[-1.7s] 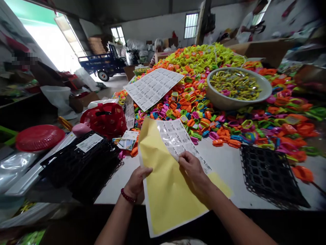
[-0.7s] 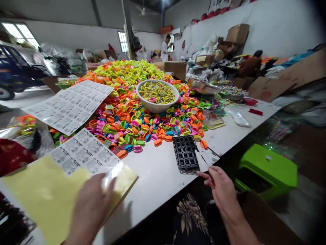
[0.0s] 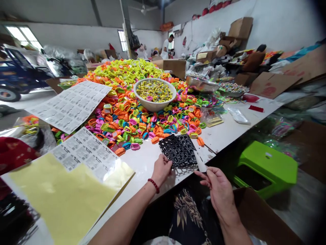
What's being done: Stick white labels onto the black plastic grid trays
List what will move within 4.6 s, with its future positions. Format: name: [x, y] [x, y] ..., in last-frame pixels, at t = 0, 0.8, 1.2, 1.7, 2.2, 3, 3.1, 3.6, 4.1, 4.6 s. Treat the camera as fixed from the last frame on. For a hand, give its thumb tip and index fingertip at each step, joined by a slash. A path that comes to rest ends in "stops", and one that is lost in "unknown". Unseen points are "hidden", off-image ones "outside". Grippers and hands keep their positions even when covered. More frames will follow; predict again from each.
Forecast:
black plastic grid tray: [176, 151] [148, 177] [148, 184] [148, 184] [148, 181] [149, 179] [150, 179] [150, 178] [151, 181] hidden
black plastic grid tray: [182, 150] [153, 152] [153, 152] [153, 152] [153, 152] [153, 152] [153, 152] [156, 151] [151, 153] [147, 174]
white printed label: [200, 162] [144, 192] [142, 174] [150, 172] [151, 166] [147, 167] [147, 168] [150, 166] [150, 166] hidden
left hand: [171, 161]/[168, 162] [143, 180]/[142, 184] [140, 176]/[139, 179] [147, 178]/[148, 176] [142, 178]/[142, 175] [159, 184]/[156, 170] [159, 184]/[156, 170] [159, 184]/[154, 169] [163, 182]/[155, 168] [74, 190]/[78, 187]
right hand: [205, 168]/[205, 169] [159, 199]/[153, 201] [163, 167]/[164, 165] [152, 167]/[156, 163] [153, 158]/[154, 160] [151, 160]/[151, 158] [151, 160]/[154, 152] [162, 151]/[166, 144] [162, 154]/[157, 148] [114, 183]/[116, 177]

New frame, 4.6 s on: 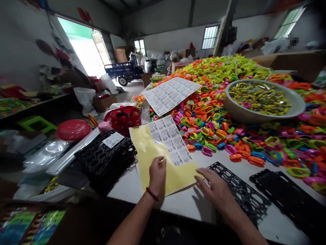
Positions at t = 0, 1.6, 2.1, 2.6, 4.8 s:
yellow label backing sheet: [162, 154] [175, 151] [175, 149] [173, 151] [177, 151]
white printed label: hidden [191, 159] [191, 159] [189, 159] [236, 171]
left hand: [166, 160]/[165, 158] [183, 179]/[179, 171] [182, 174]/[178, 165] [180, 174]/[175, 168] [170, 187]/[163, 199]
right hand: [198, 176]/[196, 171] [188, 170]/[186, 171] [188, 170]/[188, 174] [187, 169]/[184, 171] [239, 187]/[233, 180]

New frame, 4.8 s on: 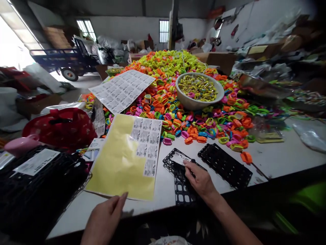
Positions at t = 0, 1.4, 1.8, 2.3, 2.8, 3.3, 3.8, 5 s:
black plastic grid tray: [182, 169] [182, 169] [182, 169] [194, 169] [195, 183] hidden hidden hidden
black plastic grid tray: [224, 165] [224, 165] [224, 165] [224, 162] [212, 167] [196, 175] [193, 176] [193, 176]
white printed label: [181, 159] [189, 154] [197, 156] [195, 165] [195, 165] hidden hidden hidden
left hand: [127, 196]/[121, 212] [182, 160]/[183, 158] [187, 165]/[185, 154] [183, 154]/[181, 146] [186, 164]/[188, 157] [147, 196]/[147, 214] [136, 197]/[146, 203] [142, 185]/[140, 180]
right hand: [188, 169]/[183, 165] [189, 165]/[185, 163] [199, 161]/[196, 154] [234, 168]/[245, 157] unknown

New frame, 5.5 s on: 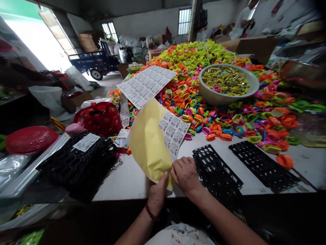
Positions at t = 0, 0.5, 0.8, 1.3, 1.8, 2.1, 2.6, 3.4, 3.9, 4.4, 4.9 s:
black plastic grid tray: [218, 171] [218, 171] [218, 171] [218, 171] [218, 171] [218, 171] [229, 175] [220, 171] stops
black plastic grid tray: [262, 165] [262, 165] [262, 165] [262, 165] [262, 165] [262, 165] [259, 155] [275, 162] [246, 174] stops
white printed label: [174, 154] [183, 156] [213, 146] [212, 150] [216, 153] [216, 154] [213, 159] stops
right hand: [173, 165]/[173, 169] [191, 149]/[191, 152] [223, 152]/[219, 150] [218, 163]/[214, 157] [218, 165]/[214, 159] [220, 166]/[215, 163] [253, 161]/[272, 156] [308, 159]/[304, 160] [207, 176]/[208, 166] [165, 180]/[162, 180] [165, 185]/[160, 184]

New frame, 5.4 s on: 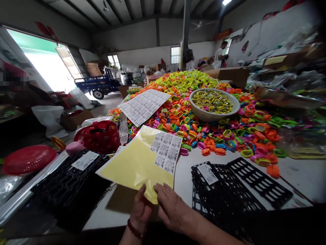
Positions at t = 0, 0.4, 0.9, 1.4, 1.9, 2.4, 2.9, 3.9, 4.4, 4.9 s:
yellow label backing sheet: [145, 161] [162, 164] [163, 170] [151, 165] [145, 167] [150, 165] [154, 163] [163, 165] stops
black plastic grid tray: [237, 189] [237, 189] [237, 189] [237, 189] [237, 189] [237, 189] [237, 189] [237, 189] [245, 190] [243, 181]
white printed label: [160, 161] [160, 161] hidden hidden [167, 164] [172, 164] [177, 163] [260, 186] [276, 196] [288, 204]
left hand: [147, 182]/[151, 176] [157, 185]/[155, 176] [156, 180]/[155, 174] [150, 181]/[147, 174] [147, 183]/[145, 180] unknown
right hand: [163, 210]/[153, 196] [165, 176]/[162, 175] [164, 178]/[161, 176] [161, 176]/[159, 176] [164, 174]/[159, 177] unknown

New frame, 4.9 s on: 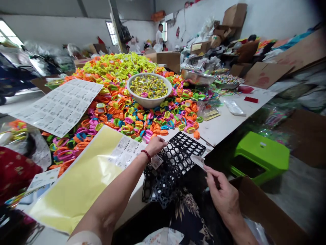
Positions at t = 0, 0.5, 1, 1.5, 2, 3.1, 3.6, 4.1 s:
black plastic grid tray: [176, 155] [161, 173] [155, 176] [158, 174] [158, 174] [159, 177] [153, 174] [158, 164]
white printed label: [198, 161] [185, 154] [154, 156] [154, 162] [158, 160] [158, 163] [153, 166] [158, 173]
left hand: [167, 145]/[165, 147] [147, 155]/[144, 158] [140, 166]/[141, 161] [156, 175]/[158, 165] [157, 168]/[158, 160] [147, 175]/[141, 167] [148, 177]/[141, 162] [156, 189]/[146, 165]
right hand: [208, 176]/[206, 169] [192, 171]/[189, 164] [161, 166]/[156, 162] [163, 171]/[158, 167] [161, 173]/[157, 169] [167, 169]/[172, 161] [162, 176]/[168, 159] [156, 173]/[163, 159]

